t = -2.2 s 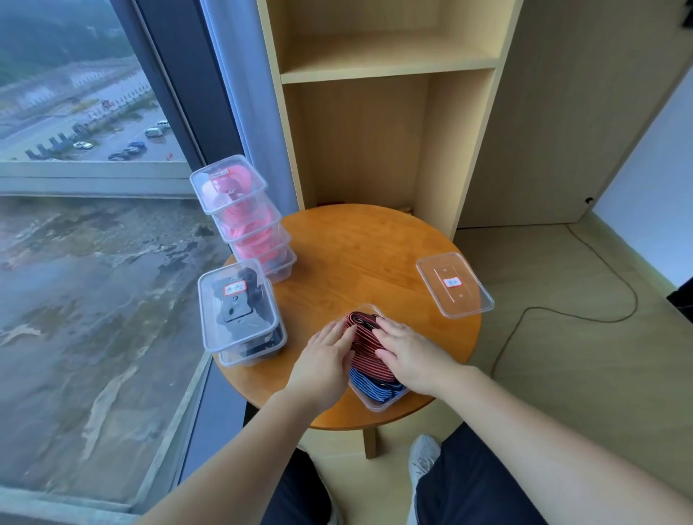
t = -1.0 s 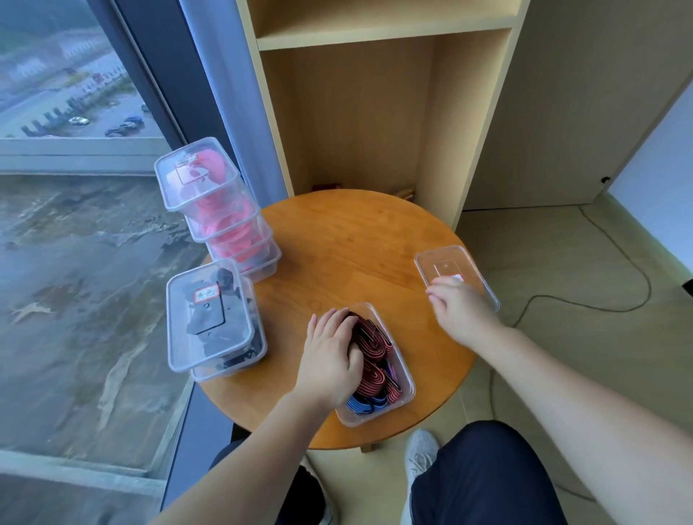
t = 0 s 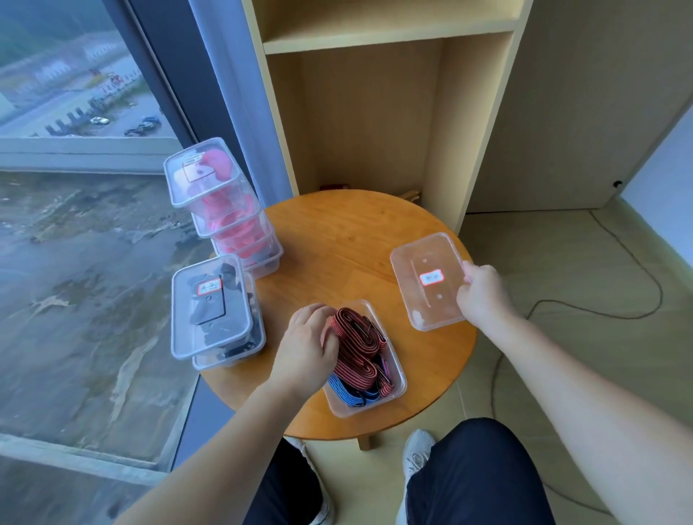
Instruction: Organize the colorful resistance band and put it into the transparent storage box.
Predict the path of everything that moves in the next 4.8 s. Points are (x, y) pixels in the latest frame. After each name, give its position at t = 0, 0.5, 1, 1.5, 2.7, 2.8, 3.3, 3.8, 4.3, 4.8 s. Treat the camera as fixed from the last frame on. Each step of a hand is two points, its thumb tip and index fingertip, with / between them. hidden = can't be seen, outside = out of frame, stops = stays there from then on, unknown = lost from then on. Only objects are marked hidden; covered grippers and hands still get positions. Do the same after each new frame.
clear plastic lid with label: (431, 280) (346, 349) (349, 350) (354, 351) (362, 348) (364, 345) (371, 342) (369, 341) (369, 344) (365, 340)
clear box of striped resistance bands: (361, 359) (350, 359) (353, 357) (359, 359) (370, 357) (373, 354) (380, 351) (376, 351) (376, 354) (372, 349)
left hand: (329, 328)/(335, 310) (314, 346)/(303, 335) (323, 349)/(328, 333) (335, 354)/(326, 324) (348, 334)/(332, 306) (353, 333)/(334, 305) (364, 331)/(344, 305) (363, 333)/(343, 306) (363, 334)/(345, 304) (351, 330)/(343, 303)
right hand: (472, 283)/(469, 258) (387, 351)/(383, 318) (365, 346)/(355, 307) (379, 338)/(367, 306) (389, 325)/(376, 297) (390, 321)/(380, 295) (392, 326)/(396, 310) (381, 332)/(385, 298) (374, 323)/(371, 292) (379, 317)/(372, 293)

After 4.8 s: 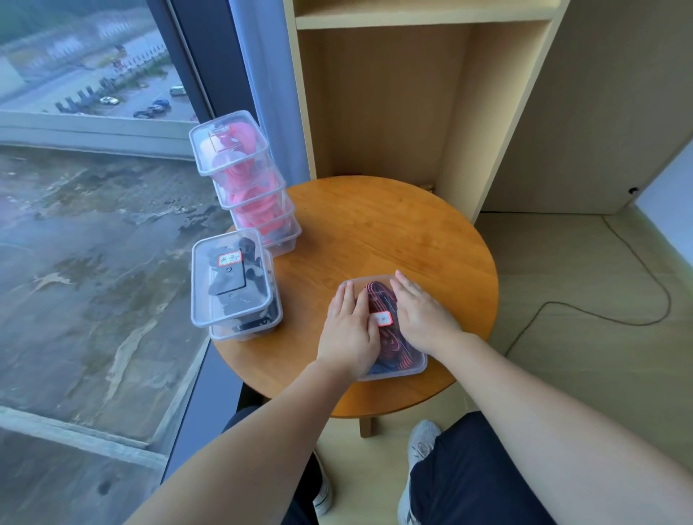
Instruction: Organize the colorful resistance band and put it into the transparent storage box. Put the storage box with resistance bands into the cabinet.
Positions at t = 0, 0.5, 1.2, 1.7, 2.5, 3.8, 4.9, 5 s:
labeled clear box with pink band: (231, 148) (231, 148) (231, 148) (231, 148) (233, 151) outside outside outside
clear box with loosely coiled pink band: (248, 184) (248, 184) (248, 184) (248, 184) (253, 187) outside outside outside
left hand: (371, 310)/(363, 283) (348, 343)/(350, 312) (311, 215)/(319, 200) (224, 106)/(231, 103) (206, 132)/(240, 157) outside outside outside
right hand: (399, 299)/(392, 276) (374, 328)/(374, 298) (365, 165)/(363, 165) (341, 49)/(342, 63) (253, 108)/(266, 167) outside outside outside

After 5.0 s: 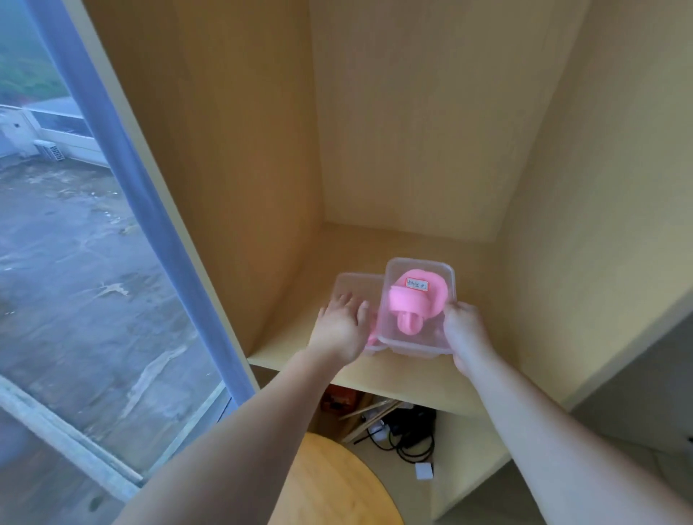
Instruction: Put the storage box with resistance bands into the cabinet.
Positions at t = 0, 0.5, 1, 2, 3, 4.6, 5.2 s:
labeled clear box with pink band: (417, 305) (423, 325) stops
clear box with loosely coiled pink band: (358, 308) (359, 312) (348, 330) (348, 330) (348, 330) (334, 240) (336, 240)
pair of clear boxes with pink bands: outside outside outside (211, 491) (360, 282) (335, 201) (339, 207)
left hand: (361, 299)/(360, 295) (355, 336)/(354, 310) (188, 471)/(192, 453) (193, 481)/(187, 466) (347, 270)/(329, 260) (352, 249)/(323, 231) (363, 278)/(347, 261)
right hand: (445, 300)/(430, 307) (450, 322)/(446, 332) (244, 440)/(240, 430) (226, 488)/(231, 477) (379, 269)/(369, 282) (342, 192)/(337, 188) (377, 235)/(382, 217)

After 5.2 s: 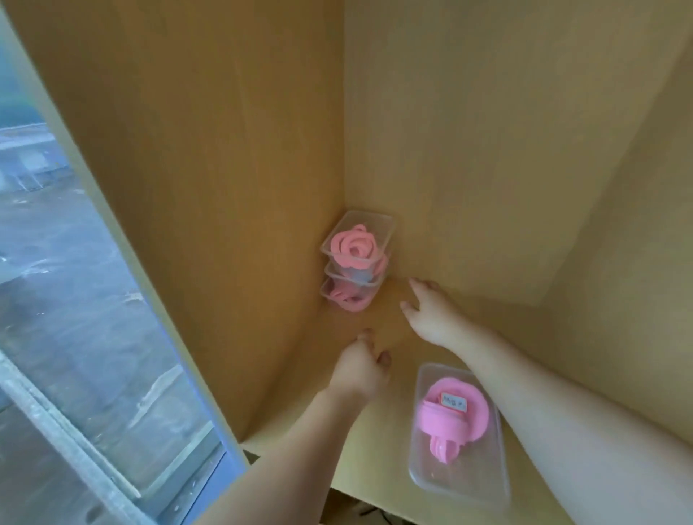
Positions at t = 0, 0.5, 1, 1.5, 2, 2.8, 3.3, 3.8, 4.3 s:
labeled clear box with pink band: (456, 431) (445, 408) (389, 232) (361, 217) (355, 204) stops
left hand: (382, 350)/(365, 325) (393, 427)/(404, 392) (354, 226)/(365, 221) (353, 243)/(348, 224) (351, 305)/(348, 265) outside outside outside outside/(53, 524)
right hand: (402, 299)/(409, 275) (484, 410)/(476, 398) (422, 232)/(413, 241) (376, 227)/(372, 218) (381, 240)/(374, 234) outside outside outside outside

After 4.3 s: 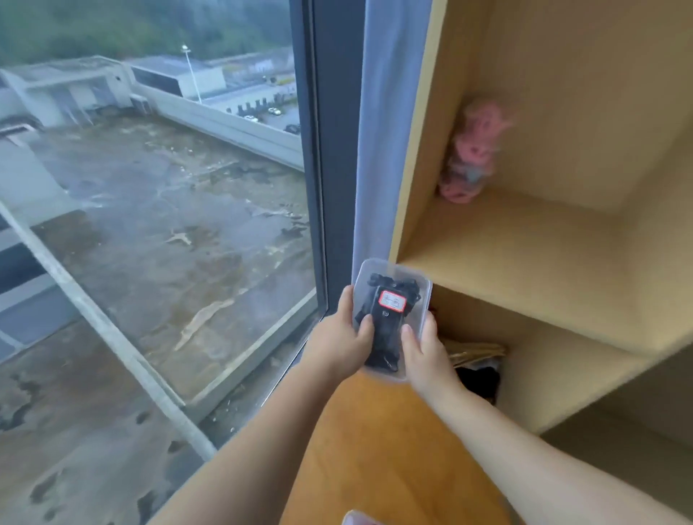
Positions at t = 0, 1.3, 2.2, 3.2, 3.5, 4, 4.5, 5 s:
clear plastic lid with label: outside outside outside outside outside outside outside (472, 445)
clear box of striped resistance bands: outside outside outside outside outside outside outside (469, 449)
pair of clear boxes with black items: (389, 318) (536, 224) (519, 181) (527, 203) stops
left hand: (365, 316)/(355, 286) (516, 259)/(517, 218) (507, 203)/(512, 170) (403, 444)/(406, 422) (372, 520)/(371, 492) outside outside (451, 456)/(455, 445)
right hand: (403, 327)/(406, 307) (546, 247)/(538, 220) (534, 192)/(528, 170) (442, 472)/(434, 453) outside/(410, 512) outside outside (505, 466)/(504, 443)

